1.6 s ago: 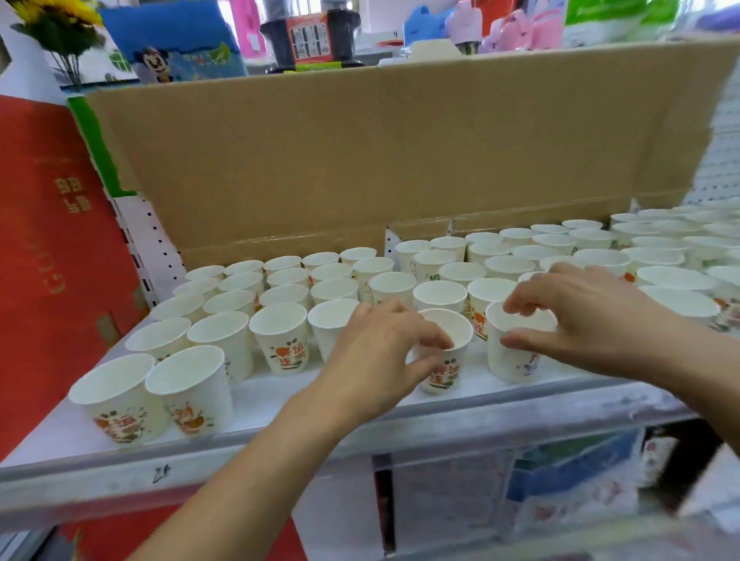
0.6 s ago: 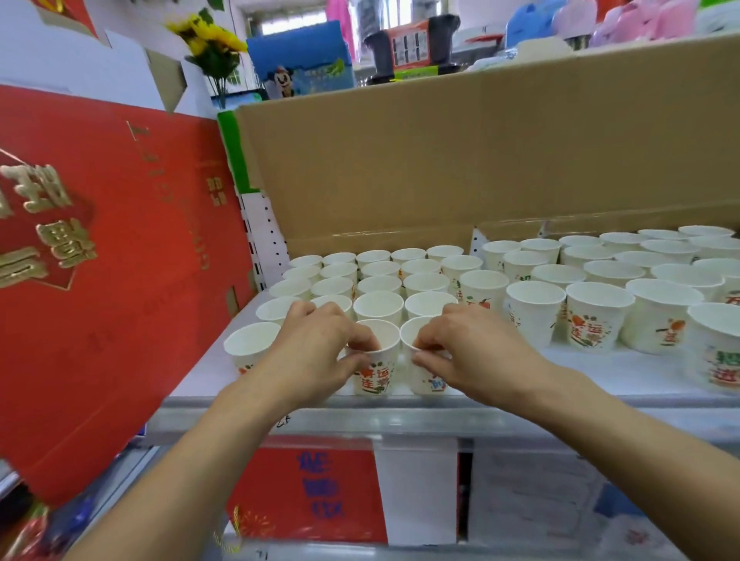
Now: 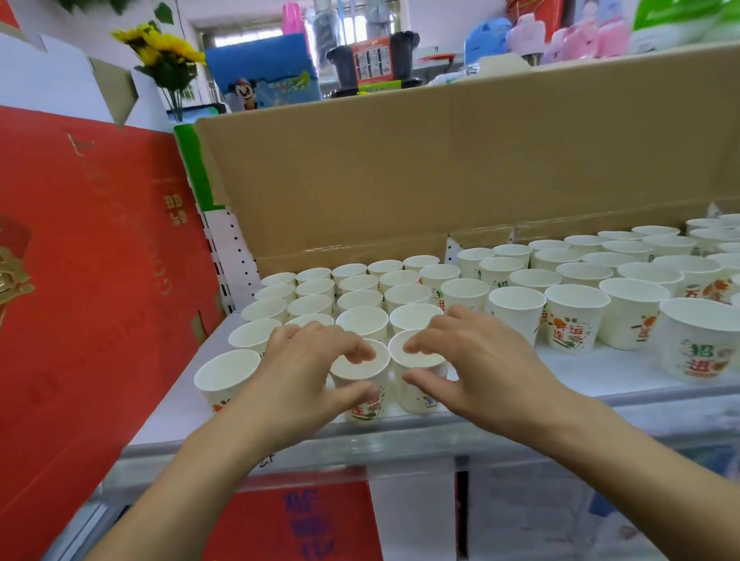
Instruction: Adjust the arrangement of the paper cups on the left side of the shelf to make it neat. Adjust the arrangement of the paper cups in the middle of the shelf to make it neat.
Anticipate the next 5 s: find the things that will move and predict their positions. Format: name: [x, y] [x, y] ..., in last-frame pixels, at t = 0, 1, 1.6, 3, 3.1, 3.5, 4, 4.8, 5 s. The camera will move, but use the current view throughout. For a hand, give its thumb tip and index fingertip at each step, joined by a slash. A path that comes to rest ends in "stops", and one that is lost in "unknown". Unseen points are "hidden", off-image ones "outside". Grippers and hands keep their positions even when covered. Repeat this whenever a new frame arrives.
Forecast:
white paper cup with red print: [516, 313] [516, 313] [516, 313] [516, 313] [516, 313] [491, 326] [474, 332] [465, 324] [465, 324]
white paper cup with red print: [575, 316] [575, 316] [575, 316] [575, 316] [575, 316] [575, 316] [575, 316] [566, 320] [557, 316]
left hand: [389, 386]/[379, 356] [406, 259]/[399, 252] [391, 275]/[392, 260] [439, 282]/[437, 279] [453, 286]/[454, 279] [462, 288]/[461, 287] [444, 308]/[444, 307] [465, 303]/[456, 299] [481, 345]/[461, 310]
right hand: [401, 368]/[402, 351] [464, 269]/[462, 276] [446, 276]/[439, 275] [471, 285]/[472, 284] [493, 299]/[503, 296] [496, 312]/[501, 319] [499, 325]/[486, 323] [551, 302]/[560, 301] [565, 307]/[579, 317]

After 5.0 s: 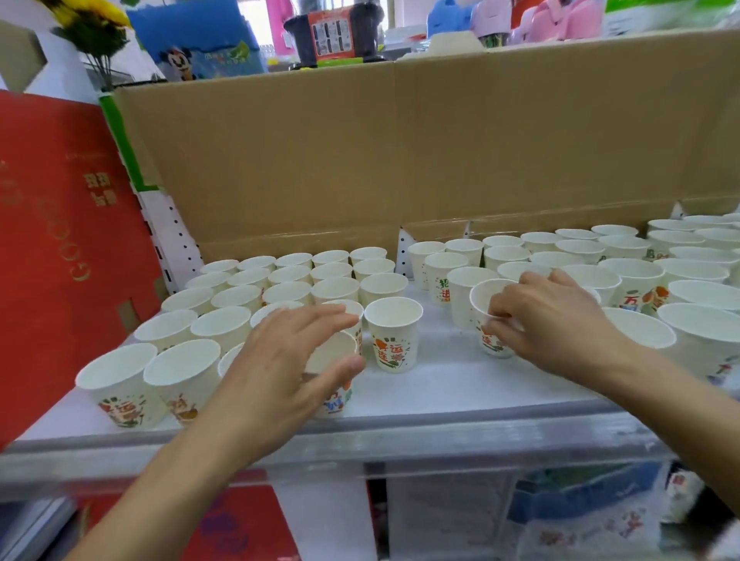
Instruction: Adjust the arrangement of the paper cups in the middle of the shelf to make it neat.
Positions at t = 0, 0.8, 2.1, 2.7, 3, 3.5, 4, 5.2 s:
white paper cup with colorful print: [331, 372] [332, 369] [343, 364] stops
white paper cup with red print: [495, 317] [394, 366] stops
white paper cup with green and red print: [425, 261] [425, 261] [425, 261] [428, 255] [418, 264] [417, 261] [410, 259] [413, 248]
white printed paper cup: [464, 250] [464, 250] [464, 250] [464, 250] [464, 250] [453, 247] [442, 250] [445, 248]
white paper cup with green and red print: [445, 276] [445, 276] [445, 276] [445, 276] [456, 269] [451, 285] [451, 285] [421, 283]
white paper cup with green and red print: [469, 294] [469, 294] [469, 294] [469, 294] [469, 294] [469, 294] [469, 294] [462, 275]
left hand: [362, 354]/[362, 313] [349, 372]/[345, 364] [474, 323]/[446, 292] [429, 249]/[436, 245] [420, 248]/[425, 247] [423, 250]/[420, 250] [415, 250]/[413, 248] [428, 267]/[425, 269]
right hand: [484, 312]/[499, 322] [395, 373]/[395, 373] [470, 231]/[468, 231] [441, 249]/[443, 257] [464, 268]/[483, 271] [459, 253]/[463, 253] [455, 249]/[448, 252] [457, 274]/[462, 273]

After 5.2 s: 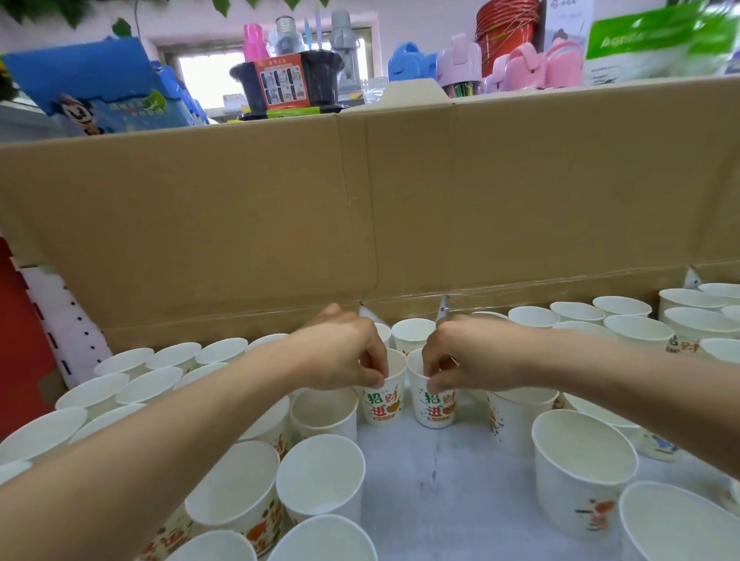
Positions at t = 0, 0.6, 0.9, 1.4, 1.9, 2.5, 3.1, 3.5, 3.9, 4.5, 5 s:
white paper cup with green and red print: [383, 386] [378, 383] hidden hidden hidden hidden [379, 367] stops
white paper cup with green and red print: [432, 389] [427, 380] [434, 364] stops
white paper cup with red print: [519, 414] [519, 414] [519, 414] [466, 436] [398, 434] [389, 430] [393, 410] stops
white paper cup with red print: [583, 468] [583, 468] [583, 468] [570, 475] [471, 435] [455, 423] [461, 406] stops
white paper cup with green and red print: [682, 526] [682, 526] [682, 526] [682, 526] [682, 526] [682, 526] [682, 526] [560, 549] [426, 501] [415, 506] [404, 477]
white paper cup with colorful print: hidden hidden outside outside outside outside outside outside [538, 513] [500, 498] [492, 469]
left hand: [388, 374]/[385, 373] [376, 367]/[377, 365] [459, 379]/[476, 351] [483, 424]/[485, 419] [416, 419]/[404, 418] [409, 425]/[405, 407] outside/[689, 428] outside/[573, 444] [484, 522]/[446, 414] [484, 519]/[450, 397] outside
right hand: [426, 386]/[433, 383] [427, 380]/[421, 372] [486, 357]/[468, 353] [562, 492]/[585, 486] [487, 470]/[467, 434] [458, 427]/[444, 405] outside outside/[703, 438] [518, 523]/[508, 407] [491, 538]/[491, 391] outside/[705, 479]

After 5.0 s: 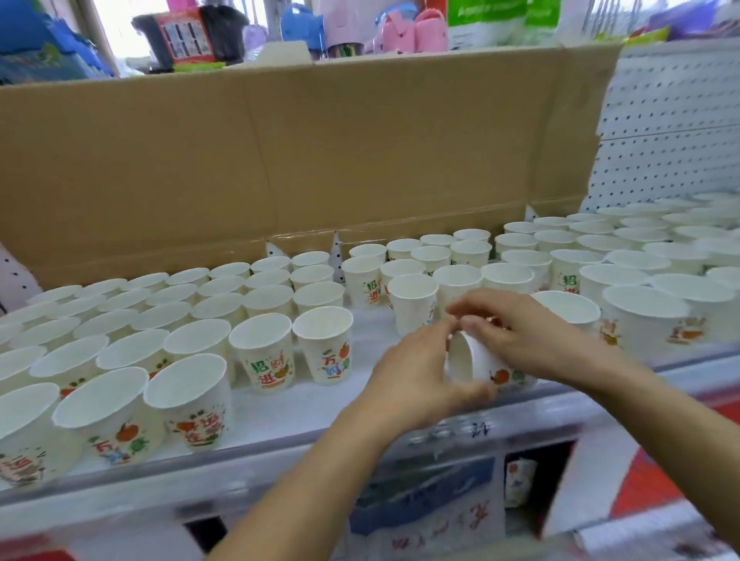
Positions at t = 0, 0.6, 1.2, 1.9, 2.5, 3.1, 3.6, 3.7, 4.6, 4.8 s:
white paper cup with colorful print: [486, 359] [297, 361] [265, 393] [266, 392] [264, 390] [258, 397] hidden hidden hidden hidden
white paper cup with colorful print: [413, 303] [402, 306] [324, 382] [331, 379] [325, 379] [325, 361] stops
white paper cup with green and red print: [363, 280] [363, 280] [363, 280] [363, 280] [363, 280] [366, 278] [369, 294] [367, 280] stops
white paper cup with red print: [402, 271] [402, 271] [402, 271] [402, 271] [402, 271] [399, 284] [416, 310] stops
white paper cup with red print: [405, 248] [405, 248] [405, 248] [405, 248] [405, 248] [405, 248] [405, 248] [405, 248] [396, 248] [398, 232]
left hand: [503, 389]/[473, 318] [331, 368]/[297, 300] [300, 388]/[265, 332] [262, 402]/[273, 384] [268, 400]/[275, 375] [374, 262]/[373, 246] [381, 271]/[390, 259] [371, 212]/[375, 202] [371, 238]/[370, 229] [380, 255]/[376, 247]
right hand: [460, 318]/[441, 317] [414, 301]/[413, 308] [309, 377]/[309, 380] [324, 396]/[317, 391] [319, 378]/[290, 350] [399, 287]/[405, 273] [400, 290]/[415, 290] [393, 248]/[404, 255] [395, 246]/[393, 248] [405, 242]/[402, 246]

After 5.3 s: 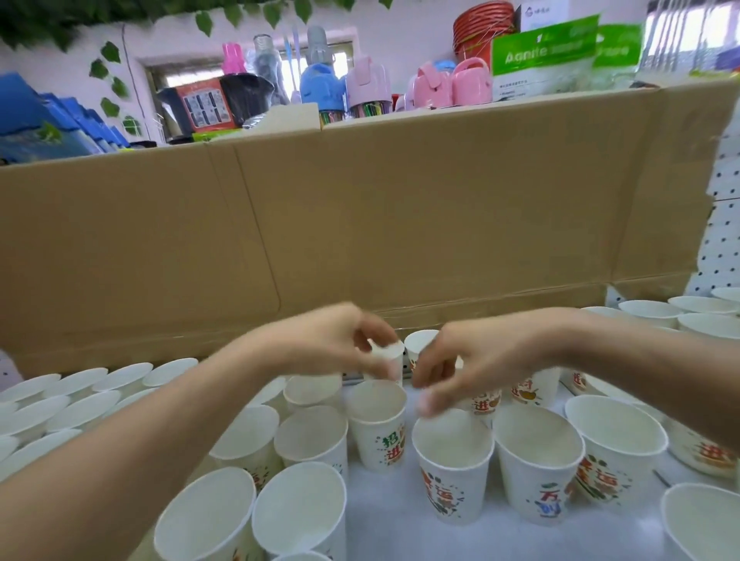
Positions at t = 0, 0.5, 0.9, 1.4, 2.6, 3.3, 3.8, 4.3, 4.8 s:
white paper cup with green and red print: [378, 422] [378, 422] [378, 422] [378, 422] [372, 413] [402, 458] stops
white paper cup with red print: [453, 463] [453, 463] [453, 463] [453, 463] [433, 404] [431, 382] stops
white paper cup with colorful print: [386, 360] [378, 358] [368, 361] [372, 357] [378, 377] stops
white paper cup with colorful print: [539, 462] [539, 462] [539, 462] [539, 462] [539, 462] [539, 462] [533, 472] [398, 455] [383, 455]
white paper cup with red print: [613, 450] [613, 450] [613, 450] [613, 450] [613, 450] [613, 450] [615, 452] [487, 449] [455, 451]
left hand: [399, 377]/[401, 346] [380, 359]/[382, 351] [373, 355]/[378, 339] [372, 352]/[372, 348] [396, 403]/[373, 356] [485, 385]/[466, 346] [581, 472]/[539, 389] [419, 458]/[413, 386] [406, 458]/[403, 384]
right hand: [414, 414]/[414, 396] [410, 352]/[404, 342] [419, 344]/[411, 331] [429, 351]/[419, 350] [415, 403]/[408, 338] [481, 360]/[459, 325] [626, 474]/[540, 386] [483, 466]/[447, 374] [452, 463]/[441, 395]

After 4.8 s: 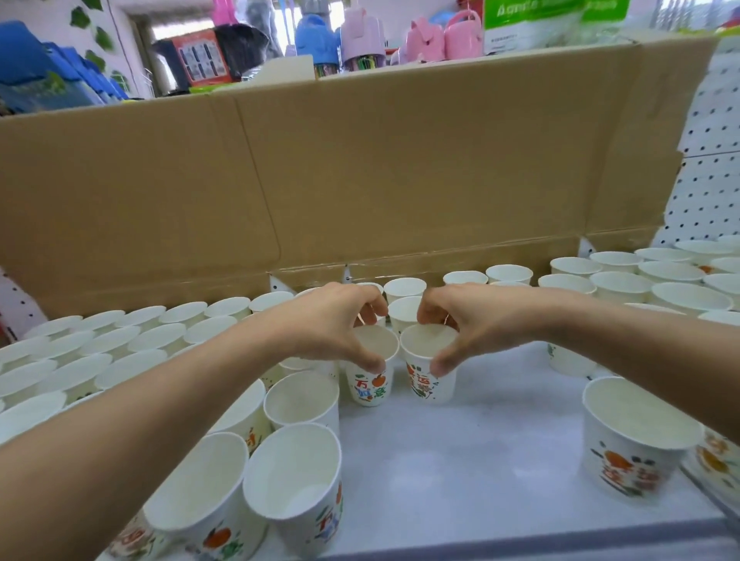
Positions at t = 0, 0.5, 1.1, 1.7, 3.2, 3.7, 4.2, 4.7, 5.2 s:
white paper cup with colorful print: [370, 364] [370, 375] [377, 373] [386, 361] stops
white paper cup with red print: [430, 363] [431, 368] [436, 364] [434, 343] stops
white paper cup with red print: [637, 436] [637, 436] [637, 436] [637, 436] [393, 425] [398, 428] [402, 418] stops
white paper cup with green and red print: hidden hidden hidden [654, 361] [486, 430] [490, 434] [502, 396] stops
white paper cup with red print: hidden hidden hidden [727, 391] [727, 391] [727, 391] [701, 388] [582, 450] [413, 505]
white paper cup with green and red print: hidden hidden hidden outside outside outside outside [730, 457] [531, 519]
left hand: [389, 367]/[389, 313] [391, 365]/[382, 335] [360, 365]/[374, 362] [662, 444]/[596, 332] [432, 411]/[385, 352] [448, 387]/[390, 330] [687, 370]/[693, 334] [551, 451]/[563, 425] [419, 471]/[431, 447]
right hand: [427, 371]/[422, 322] [422, 369]/[429, 356] [451, 349]/[440, 352] [624, 343]/[585, 306] [497, 406]/[485, 410] [501, 411]/[471, 374] outside [696, 444]/[695, 446] [511, 494]/[498, 486]

